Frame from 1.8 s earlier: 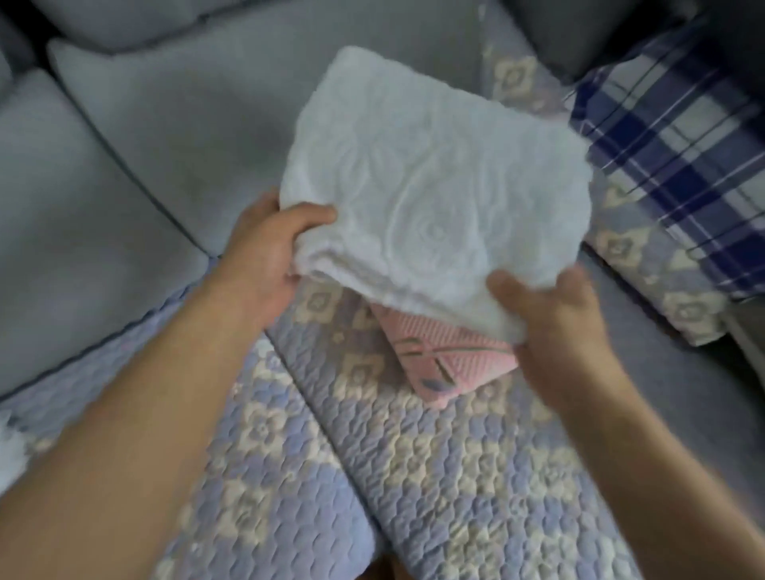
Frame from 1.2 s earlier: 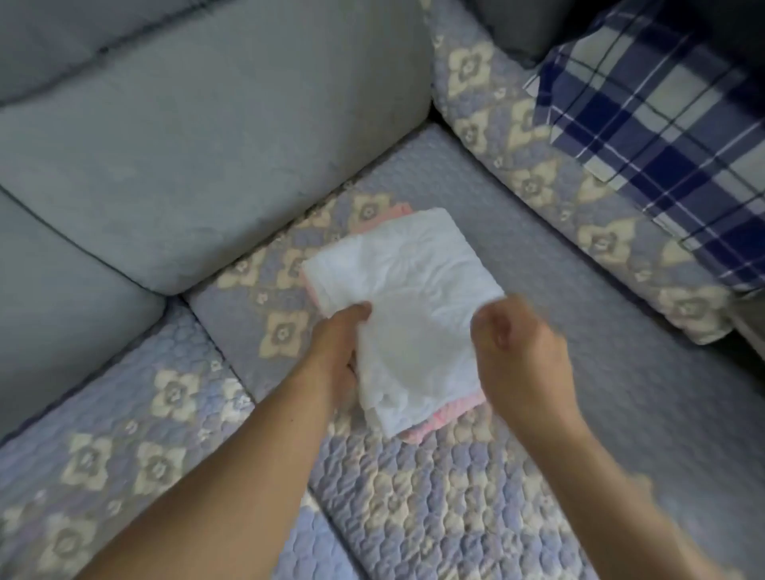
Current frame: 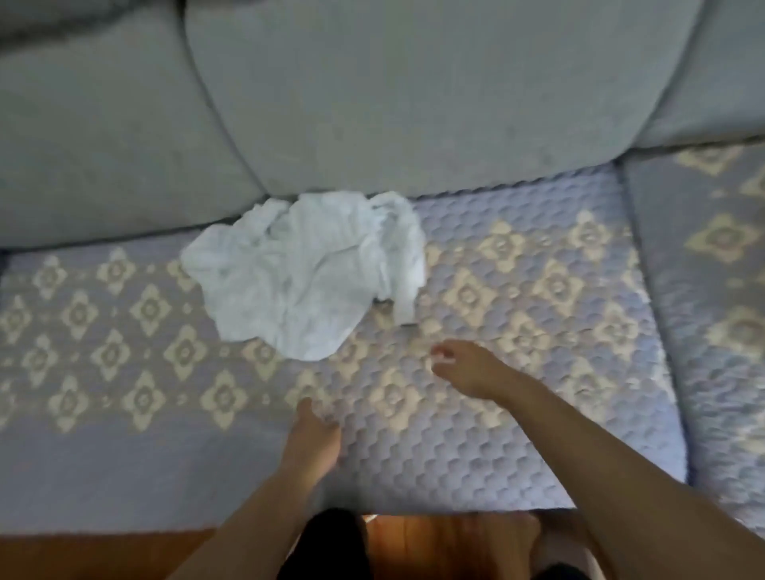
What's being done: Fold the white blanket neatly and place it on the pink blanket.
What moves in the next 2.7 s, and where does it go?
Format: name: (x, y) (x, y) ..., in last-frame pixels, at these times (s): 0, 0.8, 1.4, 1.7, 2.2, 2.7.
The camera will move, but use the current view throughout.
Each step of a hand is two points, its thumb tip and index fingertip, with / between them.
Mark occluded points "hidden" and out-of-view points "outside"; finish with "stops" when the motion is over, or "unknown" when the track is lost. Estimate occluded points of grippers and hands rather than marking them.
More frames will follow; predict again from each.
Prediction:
white floral blanket with scalloped edges: (308, 270) (308, 315) (343, 192) (320, 50) outside outside
left hand: (334, 423)/(311, 403) outside/(262, 422) unknown

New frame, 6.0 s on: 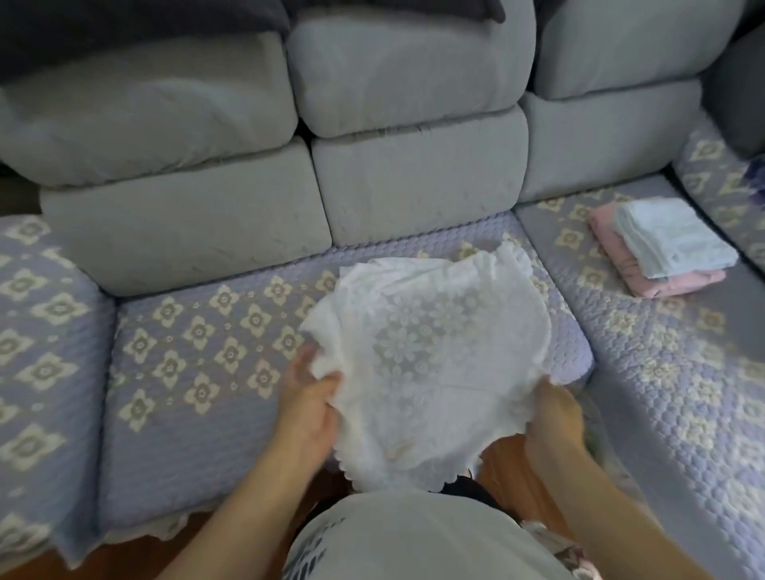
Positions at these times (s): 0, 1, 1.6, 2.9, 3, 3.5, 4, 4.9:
white floral blanket with scalloped edges: hidden (418, 369) (413, 339) (438, 348) (460, 351) (484, 298) (455, 270) (389, 234)

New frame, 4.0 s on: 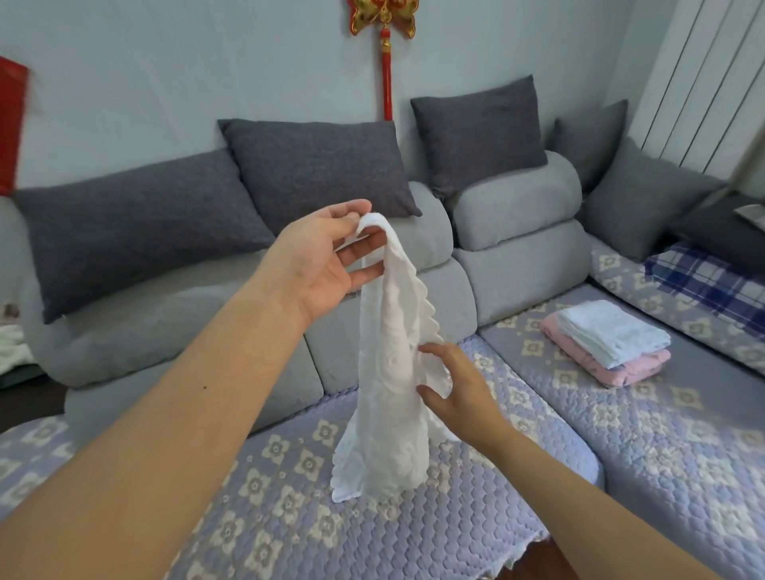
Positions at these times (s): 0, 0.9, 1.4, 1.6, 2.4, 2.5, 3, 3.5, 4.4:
white floral blanket with scalloped edges: (394, 377) (352, 362) (356, 387) (368, 380) (533, 215) (542, 214) (546, 206) (593, 187) (365, 399)
left hand: (361, 223)/(374, 210) (214, 223)/(221, 200) (202, 298)/(211, 280) (214, 293)/(225, 276) (365, 29)/(364, 28) (380, 30)/(379, 27) (396, 50)/(397, 48) outside (274, 372)/(278, 375)
right hand: (419, 386)/(420, 350) (495, 369)/(510, 375) (512, 360)/(518, 367) (527, 329)/(548, 335) outside/(762, 9) outside (757, 13)/(716, 32) outside (344, 488)/(343, 490)

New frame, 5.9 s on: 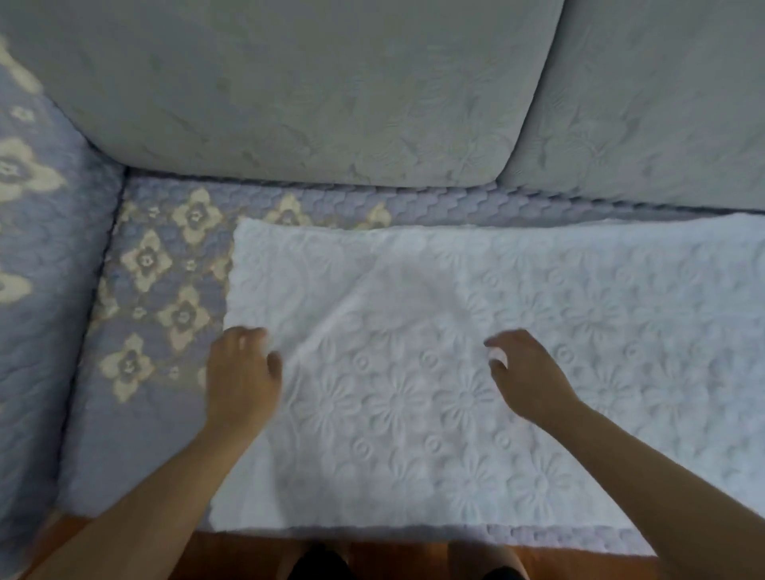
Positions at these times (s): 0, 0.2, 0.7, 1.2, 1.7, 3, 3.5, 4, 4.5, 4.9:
white floral blanket with scalloped edges: (496, 383) (487, 361) (457, 328) (453, 322) (454, 324) (459, 327) (492, 331) (581, 333) (609, 327) (620, 324)
left hand: (269, 362)/(258, 340) (341, 253)/(338, 233) (354, 244)/(361, 227) (355, 239)/(370, 230) (358, 242)/(371, 234) (382, 242)/(392, 228) (404, 238)/(412, 212) (580, 240)/(586, 224) (565, 251)/(580, 241) (586, 245)/(587, 240)
right hand: (497, 362)/(487, 346) (482, 266)/(475, 241) (471, 238)/(463, 229) (460, 235)/(448, 222) (452, 233)/(443, 229) (474, 231)/(461, 225) (606, 232)/(613, 225) (633, 243)/(633, 235) (708, 234)/(715, 234) outside

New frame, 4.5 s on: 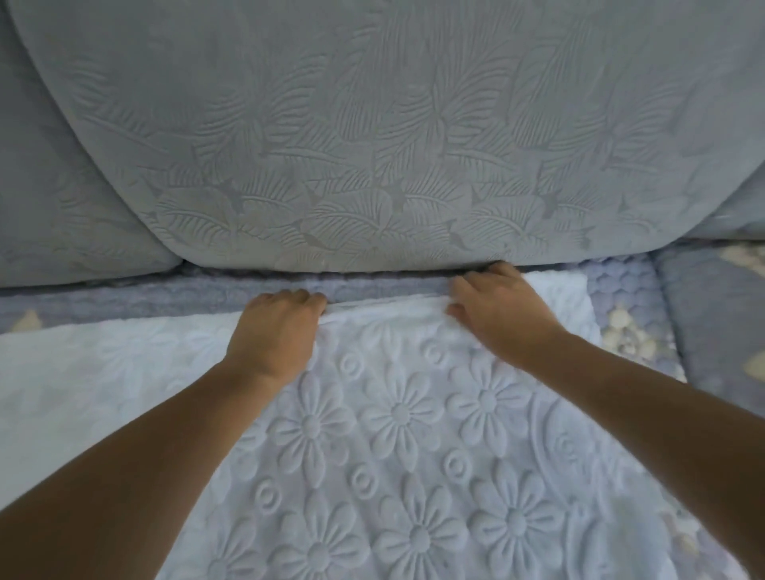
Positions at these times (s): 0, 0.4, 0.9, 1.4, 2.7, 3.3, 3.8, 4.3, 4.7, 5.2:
white floral blanket with scalloped edges: (347, 442) (363, 435) (377, 432) (382, 436) (481, 560) (486, 521) (489, 489) (587, 551) outside outside
left hand: (287, 342)/(303, 327) (308, 331)/(303, 326) (314, 314)/(315, 298) (306, 324)/(305, 311) (561, 392)/(591, 349) (559, 392)/(588, 350) (556, 313)/(590, 308) (762, 310)/(760, 308) (428, 312)/(460, 316) outside
right hand: (453, 301)/(466, 300) (577, 308)/(588, 302) (559, 295)/(555, 285) (554, 267)/(567, 273) outside outside outside outside outside outside

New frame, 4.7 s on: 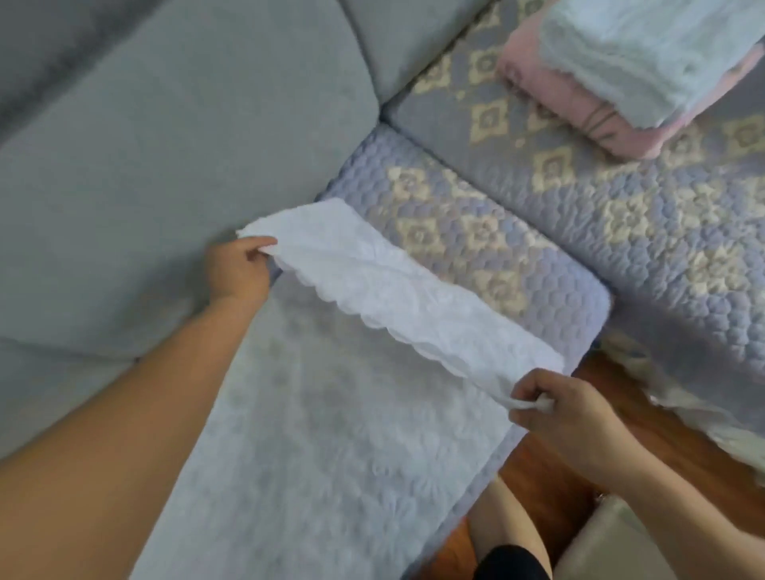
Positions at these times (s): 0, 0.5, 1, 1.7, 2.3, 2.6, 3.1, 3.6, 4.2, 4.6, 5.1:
white floral blanket with scalloped edges: (347, 407) (234, 549) outside (231, 538) (252, 565) (259, 546) outside outside outside outside outside
left hand: (263, 261)/(279, 249) (77, 547)/(81, 526) outside/(29, 576) outside outside outside outside outside outside outside outside
right hand: (512, 421)/(517, 418) outside outside (400, 512)/(426, 471) (445, 550)/(443, 537) (458, 554)/(461, 548) outside outside outside/(57, 556) (38, 558)/(54, 530) (91, 550)/(105, 501)

